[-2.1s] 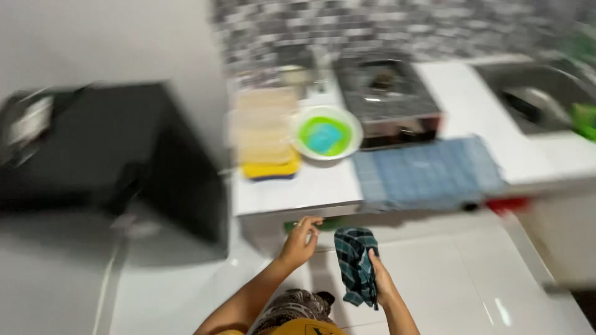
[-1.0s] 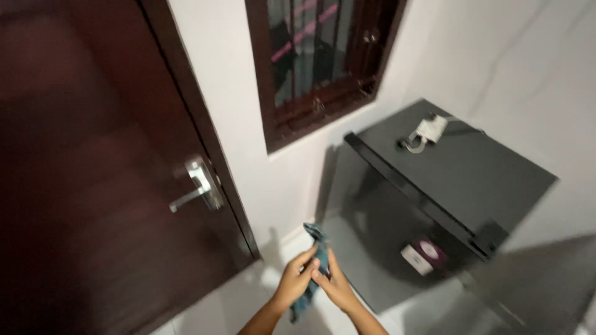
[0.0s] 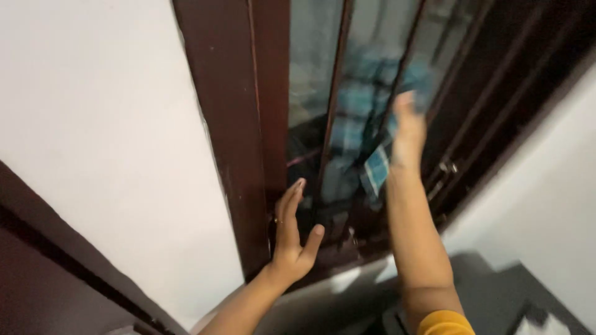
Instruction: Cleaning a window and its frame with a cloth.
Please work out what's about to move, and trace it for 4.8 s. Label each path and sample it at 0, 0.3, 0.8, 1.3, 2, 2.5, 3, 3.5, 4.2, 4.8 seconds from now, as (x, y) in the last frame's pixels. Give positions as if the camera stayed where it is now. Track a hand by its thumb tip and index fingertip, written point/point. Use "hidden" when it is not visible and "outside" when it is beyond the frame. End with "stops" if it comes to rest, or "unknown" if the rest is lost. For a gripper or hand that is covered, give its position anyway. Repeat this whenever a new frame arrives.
teal and black plaid cloth: (377, 116) (412, 53) (366, 79) (322, 98) (340, 181) (335, 179) (326, 142) (332, 144) (361, 130) (356, 119)
left hand: (321, 222)/(302, 188) (324, 202)/(328, 188) (323, 202)/(327, 193) (323, 205)/(330, 197) (324, 209)/(330, 197) (322, 206)/(329, 195) (321, 205)/(327, 195) stops
right hand: (407, 91)/(389, 85) (440, 65)/(425, 65) (383, 40)/(382, 14) (309, 115)/(318, 74) (316, 187)/(297, 176) (314, 182)/(296, 172) (309, 149)/(305, 126) (320, 150)/(315, 124) (357, 129)/(377, 109) (351, 115)/(370, 94)

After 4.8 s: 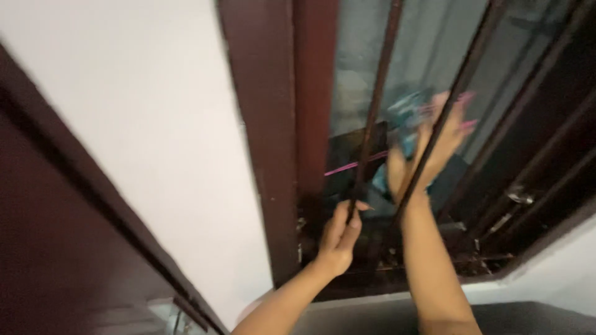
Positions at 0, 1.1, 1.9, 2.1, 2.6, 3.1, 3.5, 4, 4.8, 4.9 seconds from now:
teal and black plaid cloth: (406, 130) (382, 262) outside outside outside (368, 283) (539, 273) (567, 219) (504, 97) (526, 78)
left hand: (357, 215)/(362, 204) outside/(287, 323) outside outside outside outside/(303, 333) (333, 297)/(342, 272) (359, 233)/(338, 197) (364, 231)/(346, 193) (366, 234)/(347, 193)
right hand: (401, 126)/(423, 104) (393, 282)/(397, 259) outside outside outside (420, 282)/(396, 266) outside/(582, 272) (541, 263)/(582, 237) (463, 132)/(489, 90) (476, 95)/(519, 58)

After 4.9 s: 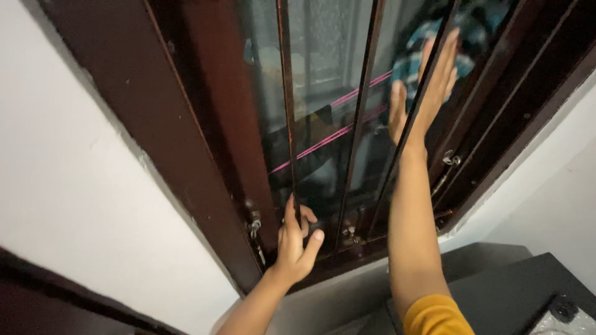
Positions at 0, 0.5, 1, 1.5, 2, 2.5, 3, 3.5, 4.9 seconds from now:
teal and black plaid cloth: (436, 61) (402, 82) (399, 132) (426, 101) (405, 93) (418, 77) (336, 126) (367, 145) (329, 203)
right hand: (395, 82)/(428, 41) (365, 109)/(380, 73) (366, 149)/(391, 124) (414, 94)/(453, 69) (366, 110)/(408, 74) (394, 88)/(425, 50) (325, 159)/(317, 131) (341, 174)/(357, 142) (335, 215)/(310, 217)

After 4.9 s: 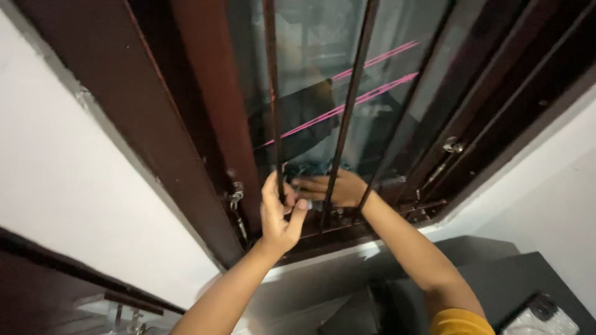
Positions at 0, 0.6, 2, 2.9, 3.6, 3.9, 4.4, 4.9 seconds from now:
teal and black plaid cloth: (319, 179) (302, 176) (395, 150) (393, 60) (324, 76) (305, 172) (360, 104) (388, 157)
right hand: (323, 191)/(298, 191) (303, 208)/(302, 203) (383, 143)/(421, 135) (367, 69)/(412, 33) (306, 115)/(286, 97) (315, 184)/(295, 186) (337, 124)/(358, 85) (372, 153)/(412, 144)

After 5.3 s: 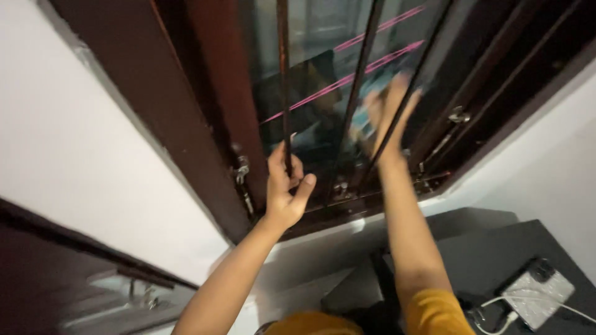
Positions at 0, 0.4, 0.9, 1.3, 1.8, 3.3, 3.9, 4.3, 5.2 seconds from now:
teal and black plaid cloth: (380, 107) (388, 110) (437, 153) (333, 98) (285, 48) outside (385, 132) (350, 119) (357, 100)
left hand: (313, 172)/(286, 139) (313, 174)/(286, 139) (307, 177)/(287, 145) (305, 176)/(291, 145) (310, 173)/(296, 140) (309, 172)/(296, 140) (320, 171)/(305, 138) (317, 170)/(304, 136) (312, 171)/(298, 138)
right hand: (362, 108)/(392, 80) (377, 112)/(395, 91) (398, 164)/(436, 140) (332, 117)/(358, 92) (269, 73)/(278, 48) outside (365, 141)/(380, 140) (350, 114)/(380, 97) (353, 98)/(375, 77)

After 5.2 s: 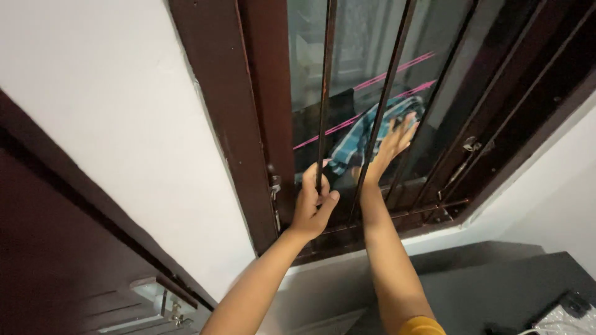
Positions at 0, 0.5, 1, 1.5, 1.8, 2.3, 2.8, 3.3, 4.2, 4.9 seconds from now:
teal and black plaid cloth: (374, 132) (364, 158) (361, 188) (348, 226) outside outside outside outside outside (290, 222)
left hand: (335, 193)/(322, 163) (339, 191)/(320, 157) (335, 261)/(315, 227) (281, 331)/(279, 308) outside outside outside outside outside (258, 322)/(247, 265)
right hand: (371, 130)/(390, 112) (352, 165)/(373, 144) (362, 200)/(361, 188) (347, 238)/(347, 223) (293, 315)/(271, 292) outside outside outside (269, 328)/(272, 301) (289, 239)/(319, 195)

